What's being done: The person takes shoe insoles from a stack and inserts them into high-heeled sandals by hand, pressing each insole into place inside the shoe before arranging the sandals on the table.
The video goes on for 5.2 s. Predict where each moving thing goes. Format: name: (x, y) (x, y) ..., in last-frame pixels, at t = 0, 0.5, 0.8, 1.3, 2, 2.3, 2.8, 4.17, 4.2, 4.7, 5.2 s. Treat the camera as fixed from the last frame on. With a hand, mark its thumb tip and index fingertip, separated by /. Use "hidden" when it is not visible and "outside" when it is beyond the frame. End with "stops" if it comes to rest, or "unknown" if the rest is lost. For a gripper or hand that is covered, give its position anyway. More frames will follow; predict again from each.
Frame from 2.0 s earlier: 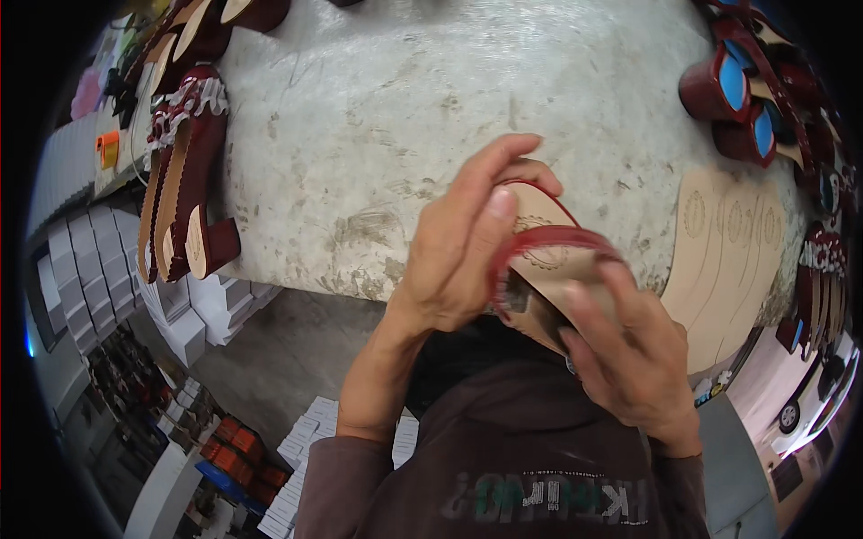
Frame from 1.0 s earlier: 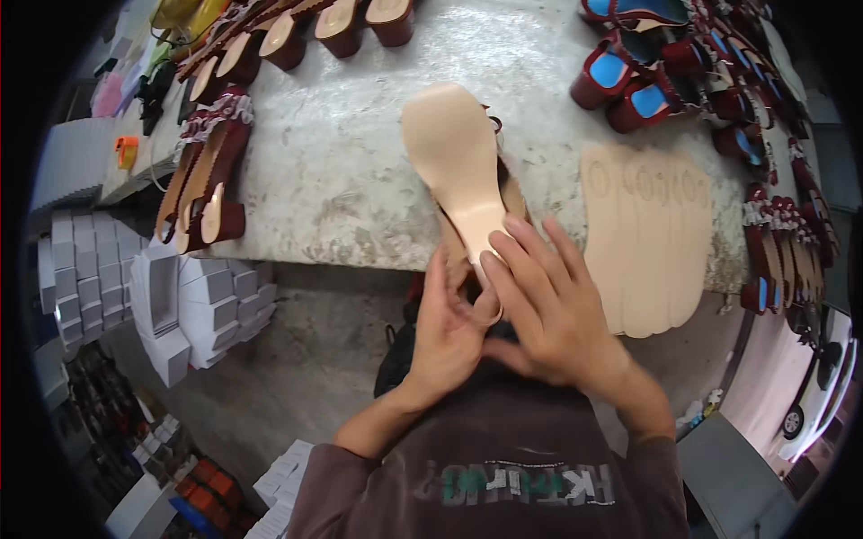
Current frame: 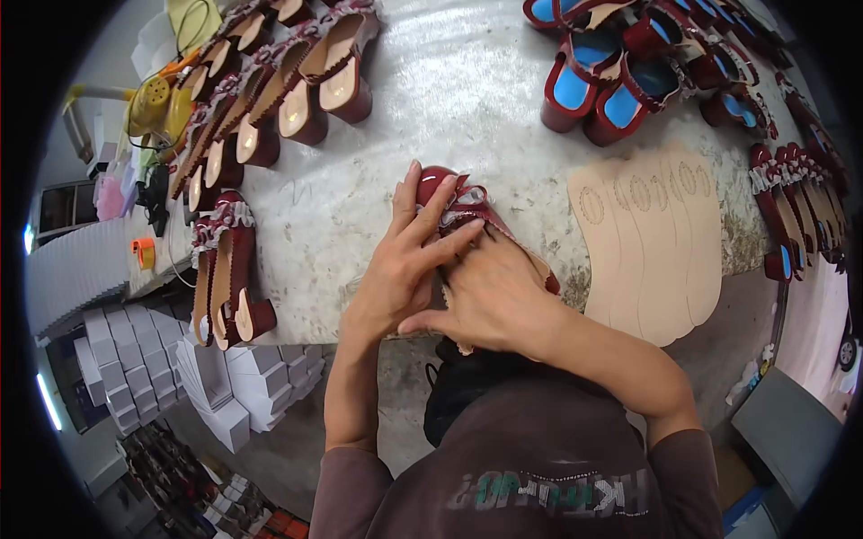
red slingback sandal with lace bow: (472, 245) (472, 268) (382, 272) (267, 266) stops
red slingback sandal with lace bow: (577, 74) (577, 74) (577, 74) (577, 74) (577, 74) (577, 74) (577, 74) (452, 246) (464, 264) (454, 284) (457, 279)
beige insole with gold emblem: (479, 273) (475, 289) (381, 296) (261, 274) stops
beige insole with gold emblem: hidden hidden hidden hidden (655, 256) (655, 256) (647, 291) (651, 344) (643, 353) (508, 317) (499, 295)
left hand: (427, 251)/(478, 219) (438, 260)/(418, 209) (461, 328)/(363, 318) (327, 334)/(270, 358) (605, 196)/(607, 179) (601, 193)/(601, 171) (593, 194)/(593, 171) (400, 296)/(386, 246) (405, 299)/(401, 246) (366, 231)/(412, 183) (388, 224)/(450, 191)
right hand: (411, 334)/(446, 244) (512, 379)/(531, 308) (459, 353)/(425, 273) (573, 331)/(569, 298) (626, 175)/(628, 168) (663, 309)/(668, 295) (660, 322)/(661, 318) (645, 386)/(669, 322) (634, 390)/(664, 325) (531, 348)/(532, 292) (520, 327)/(517, 279)

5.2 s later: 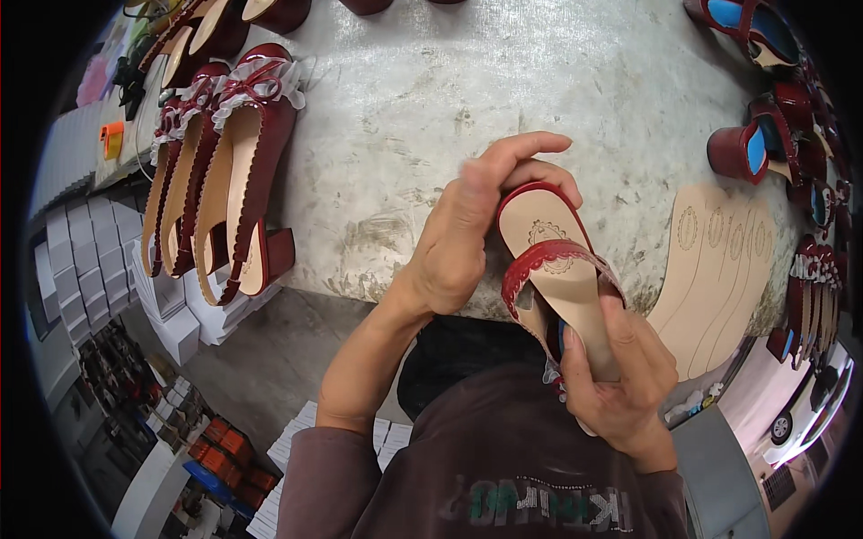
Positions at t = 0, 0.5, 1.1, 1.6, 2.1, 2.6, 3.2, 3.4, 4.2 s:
red slingback sandal with lace bow: (560, 280) (559, 288) (541, 281) (580, 260) (577, 238) (557, 219) (572, 205) (323, 180) (323, 180)
beige insole with gold emblem: (573, 296) (576, 293) (591, 316) (576, 232) (582, 236) (562, 222) (404, 202) (318, 199) (318, 199)
left hand: (495, 166)/(559, 142) (546, 171)/(566, 168) (477, 253)/(454, 187) (493, 189)/(429, 122) (509, 180)/(551, 122) (509, 215)/(584, 192) (497, 179)/(560, 113) (536, 331)/(499, 277) (587, 320)/(595, 289)
right hand: (577, 337)/(604, 287) (552, 401)/(593, 339) (556, 465)/(623, 390) (579, 343)/(574, 308) (522, 402)/(557, 266) (466, 335)/(516, 216) (489, 274)/(524, 218) (641, 352)/(662, 284) (722, 241)/(731, 218)

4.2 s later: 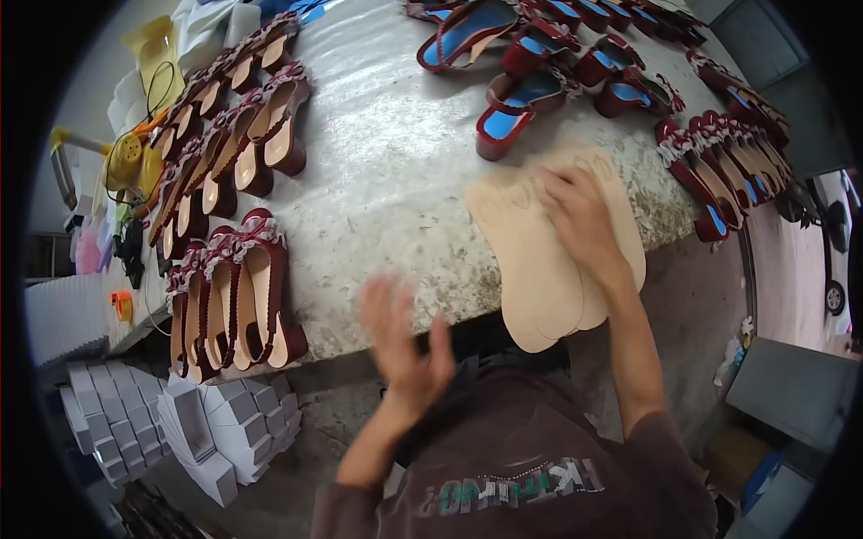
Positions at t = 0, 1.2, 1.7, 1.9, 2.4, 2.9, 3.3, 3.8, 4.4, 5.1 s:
red slingback sandal with lace bow: (519, 108) (513, 101) (420, 301) (401, 298) (384, 290) (404, 290) (386, 292) (410, 299) (415, 249) (418, 242)
beige insole with gold emblem: (573, 249) (632, 314) (551, 328) (504, 346) (420, 300) (396, 286) (378, 285) (406, 281) (415, 246) (362, 250)
left hand: (440, 315)/(411, 287) (516, 149)/(477, 110) (362, 292)/(380, 239) (322, 274)/(339, 227) (286, 267)/(365, 226) (361, 243)/(369, 227) (337, 245)/(358, 228) (427, 350)/(403, 324) (365, 232)/(362, 190) (398, 231)/(402, 192)
right hand: (548, 200)/(543, 179) (637, 331)/(624, 311) (555, 364)/(561, 306) (505, 367)/(500, 311) (439, 322)/(421, 273) (435, 324)/(408, 279) (384, 374)/(379, 290) (464, 424)/(449, 349) (431, 331)/(416, 266) (377, 325)/(408, 261)

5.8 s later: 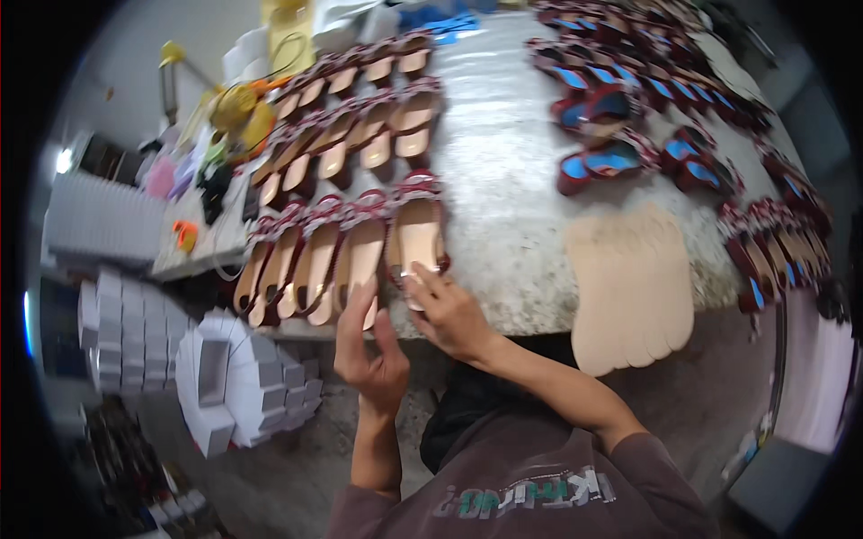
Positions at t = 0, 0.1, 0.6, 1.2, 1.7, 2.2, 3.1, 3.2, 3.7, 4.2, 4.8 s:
beige insole with gold emblem: hidden hidden (584, 298) (584, 298) (584, 298) (588, 298) (634, 277) stops
stack of overlapping beige insoles: (631, 287) (631, 287) (631, 287) (631, 287) (631, 287) (634, 283) (669, 268) stops
left hand: (373, 313)/(363, 287) (382, 330)/(373, 305) (417, 360)/(419, 359) (466, 382)/(459, 373) (510, 343)/(515, 338) (597, 352)/(583, 330) (634, 329)/(624, 316) (613, 341)/(607, 332) (616, 191)/(614, 179) (607, 187)/(605, 185) (606, 188)/(606, 187)
right hand: (417, 318)/(406, 278) (417, 324)/(405, 282) (606, 396)/(606, 398) (666, 398)/(664, 398) (688, 328)/(674, 328) (715, 324)/(699, 322) (730, 308)/(727, 294) (725, 313)/(732, 302) (623, 215)/(623, 208) (618, 218)/(616, 211) (615, 220)/(615, 211)

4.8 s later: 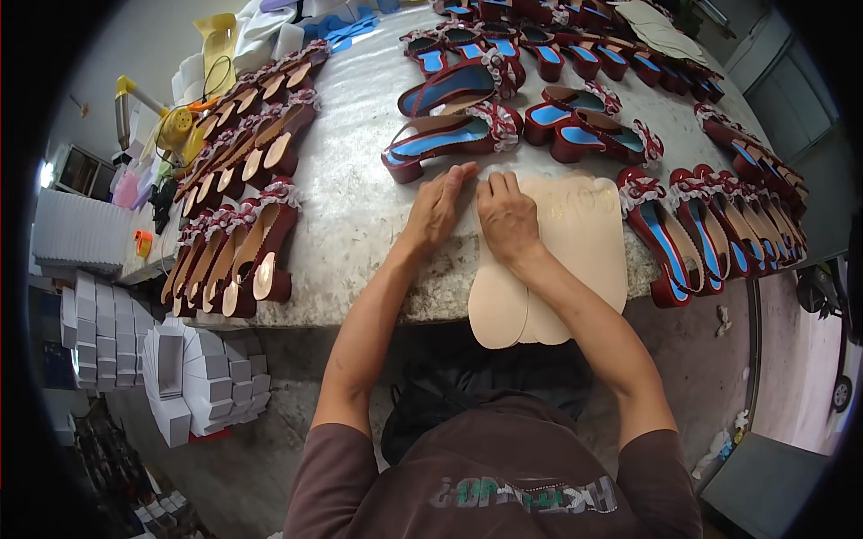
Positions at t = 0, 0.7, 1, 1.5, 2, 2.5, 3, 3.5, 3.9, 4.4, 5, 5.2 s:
red slingback sandal with lace bow: (449, 140) (449, 140) (449, 140) (449, 140) (449, 140) (429, 273) (407, 271) (417, 272) (413, 266) (409, 269) (403, 240) (405, 239)
beige insole with gold emblem: (499, 269) (495, 264) (496, 263) (560, 381) (589, 374) (541, 326) (450, 280) (431, 268) (436, 274) (425, 254) (430, 261) (403, 240)
left hand: (455, 167)/(473, 168) (479, 186)/(491, 195) (486, 180)/(489, 192) (540, 314)/(517, 223) (430, 189)/(369, 147) (391, 275)/(398, 215) (337, 217)/(403, 210) (399, 228)/(404, 210) (378, 221)/(398, 217) (360, 253)/(355, 241) (379, 215)/(339, 183) (362, 226)/(374, 192)
right hand: (487, 203)/(486, 193) (497, 204)/(493, 192) (509, 260)/(502, 243) (568, 387)/(599, 347) (583, 360)/(589, 336) (540, 362)/(553, 300) (452, 300)/(446, 250) (447, 297)/(439, 249) (449, 375)/(464, 306) (447, 360)/(465, 278) (428, 315)/(415, 278) (397, 324)/(397, 261)

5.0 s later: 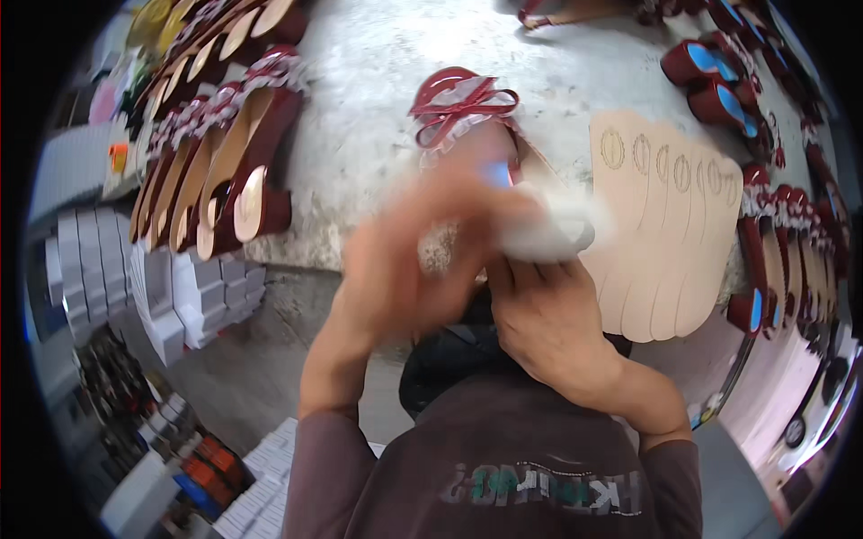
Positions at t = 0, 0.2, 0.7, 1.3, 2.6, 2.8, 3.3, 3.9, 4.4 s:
red slingback sandal with lace bow: (485, 168) (499, 173) (505, 166) (499, 181) (414, 39) stops
red slingback sandal with lace bow: (587, 11) (587, 11) (587, 11) (587, 11) (587, 11) (587, 11) outside (603, 227) (586, 213)
beige insole with gold emblem: (539, 226) (480, 170) (480, 165) (487, 203) (423, 52) stops
beige insole with gold emblem: hidden hidden hidden hidden (707, 498) (666, 391) (709, 369) (660, 354) (609, 229)
left hand: (451, 122)/(384, 62) (413, 131)/(443, 82) (419, 154)/(481, 124) (433, 145)/(457, 100) (696, 276)/(715, 219) (669, 373)/(719, 319) outside (517, 67)/(549, 60) (541, 69)/(590, 108)
right hand: (504, 284)/(493, 228) (458, 291)/(468, 196) (399, 256)/(449, 160) (526, 352)/(549, 300) (712, 478)/(715, 470) (628, 388)/(672, 368) (711, 392)/(706, 339) (643, 390)/(677, 334) (613, 273)/(635, 211)

